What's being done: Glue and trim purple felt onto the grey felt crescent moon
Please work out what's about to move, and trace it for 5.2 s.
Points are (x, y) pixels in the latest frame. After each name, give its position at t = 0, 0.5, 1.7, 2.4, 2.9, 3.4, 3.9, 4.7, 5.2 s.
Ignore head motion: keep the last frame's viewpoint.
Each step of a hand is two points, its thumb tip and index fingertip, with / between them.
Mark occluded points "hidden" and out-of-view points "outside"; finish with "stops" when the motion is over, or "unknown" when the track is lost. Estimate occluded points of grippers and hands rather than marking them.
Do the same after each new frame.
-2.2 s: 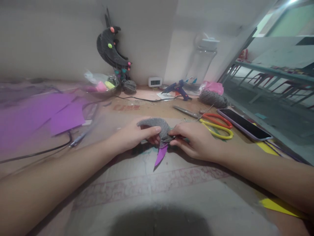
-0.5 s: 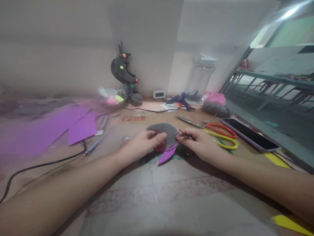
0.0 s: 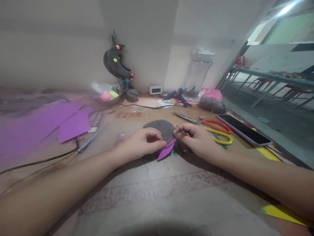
small dark thread snips: (183, 131) (185, 129) (180, 132) (179, 134) (173, 141) (173, 142) (173, 143) (176, 142) (173, 143)
left hand: (168, 143)/(162, 148) (169, 138)/(162, 148) (165, 137)/(159, 144) (163, 132)/(160, 142) (163, 134)/(159, 145) (164, 136)/(159, 147) stops
right hand: (173, 132)/(178, 140) (174, 131)/(179, 140) (172, 133)/(174, 141) (171, 134)/(172, 136) (172, 142)/(172, 139) (172, 142)/(172, 141) (171, 143)/(172, 141) (173, 144)/(173, 141) (171, 145)/(173, 144)

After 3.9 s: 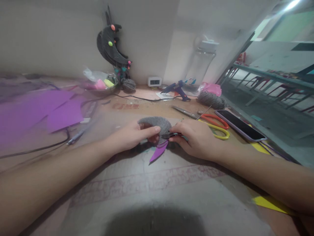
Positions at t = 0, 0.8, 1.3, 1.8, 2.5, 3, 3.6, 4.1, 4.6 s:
grey yarn-wrapped crescent moon with purple tip: (165, 127) (165, 128) (164, 128) (165, 127) (163, 128) (163, 129) (164, 128) (164, 124) (168, 122)
small dark thread snips: (171, 136) (173, 135) (171, 136) (173, 135) (167, 138) (167, 137) (181, 129) (182, 125) (185, 120)
right hand: (169, 136)/(170, 134) (171, 138)/(171, 134) (169, 138)/(171, 137) (171, 138)/(171, 133) (168, 138)/(171, 138) (168, 139)/(171, 139) (171, 134)/(171, 122) (170, 127)/(174, 134) (172, 123)/(175, 127)

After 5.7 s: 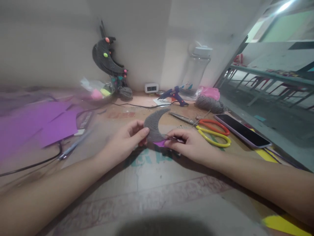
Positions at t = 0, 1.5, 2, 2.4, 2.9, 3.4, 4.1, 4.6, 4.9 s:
grey yarn-wrapped crescent moon with purple tip: (153, 127) (145, 135) (152, 132) (155, 133) (157, 133) (155, 135) (150, 137) (149, 130) (148, 130)
small dark thread snips: (177, 139) (169, 153) (174, 149) (174, 139) (174, 138) (174, 136) (176, 131) (174, 117) (171, 131)
left hand: (151, 130)/(149, 133) (159, 139)/(154, 127) (154, 136)/(157, 127) (157, 142)/(157, 122) (156, 139)/(157, 126) (158, 147)/(159, 122) (158, 141)/(151, 137) (157, 140)/(156, 133) (157, 138)/(156, 137)
right hand: (165, 142)/(164, 144) (167, 151)/(166, 150) (164, 154)/(163, 143) (162, 141)/(165, 149) (163, 141)/(169, 149) (163, 140)/(173, 149) (166, 135)/(166, 141) (176, 124)/(167, 126) (172, 133)/(163, 131)

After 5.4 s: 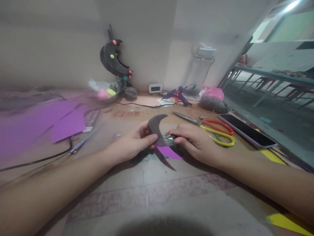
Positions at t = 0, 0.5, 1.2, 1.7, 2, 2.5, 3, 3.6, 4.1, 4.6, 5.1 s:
small dark thread snips: (171, 138) (170, 140) (170, 142) (171, 142) (170, 142) (170, 143) (171, 142) (170, 143) (188, 137) (179, 155) (183, 147)
left hand: (164, 136)/(160, 134) (164, 138)/(161, 136) (164, 139)/(162, 138) (166, 138)/(164, 136) (165, 138)/(164, 137) (166, 140)/(163, 137) (167, 140)/(163, 137) (165, 140)/(164, 139) (165, 137)/(162, 135) (163, 133)/(159, 129) (162, 135)/(157, 144)
right hand: (174, 140)/(167, 137) (172, 145)/(165, 138) (172, 145)/(166, 141) (173, 144)/(167, 140) (172, 144)/(166, 140) (172, 145)/(166, 142) (173, 144)/(167, 139) (170, 147)/(166, 142) (175, 139)/(172, 133) (175, 149)/(176, 151) (172, 149)/(173, 145)

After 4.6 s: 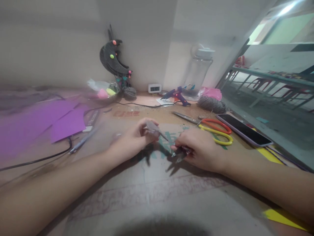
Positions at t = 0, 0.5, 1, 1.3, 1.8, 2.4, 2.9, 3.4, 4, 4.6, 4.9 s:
grey yarn-wrapped crescent moon with purple tip: (154, 129) (157, 126) (162, 132) (163, 132) (163, 132) (163, 129) (156, 129) (155, 129) (157, 130) stops
small dark thread snips: (179, 154) (183, 146) (180, 133) (181, 133) (179, 137) (180, 132) (182, 124) (183, 144) (172, 140) stops
left hand: (163, 133)/(159, 129) (162, 134)/(157, 143) (167, 144)/(164, 147) (165, 145)/(165, 145) (167, 142)/(168, 141) (165, 140)/(164, 139) (164, 132)/(163, 128) (164, 137)/(165, 132) (165, 139)/(160, 144) stops
right hand: (175, 148)/(176, 150) (172, 148)/(173, 144) (170, 136)/(172, 142) (171, 136)/(175, 142) (169, 138)/(174, 146) (168, 138)/(174, 146) (176, 127)/(171, 136) (170, 149)/(171, 151) (176, 142)/(171, 136) (174, 140)/(169, 136) (175, 139)/(170, 136)

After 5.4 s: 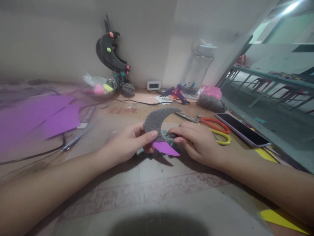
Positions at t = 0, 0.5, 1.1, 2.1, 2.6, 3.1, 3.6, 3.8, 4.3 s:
left hand: (161, 133)/(158, 138) (161, 135)/(157, 140) (163, 136)/(157, 144) (163, 138)/(158, 144) (163, 137)/(157, 145) (163, 137)/(158, 144) (163, 138)/(159, 145) (163, 138)/(159, 145) (161, 135)/(159, 142)

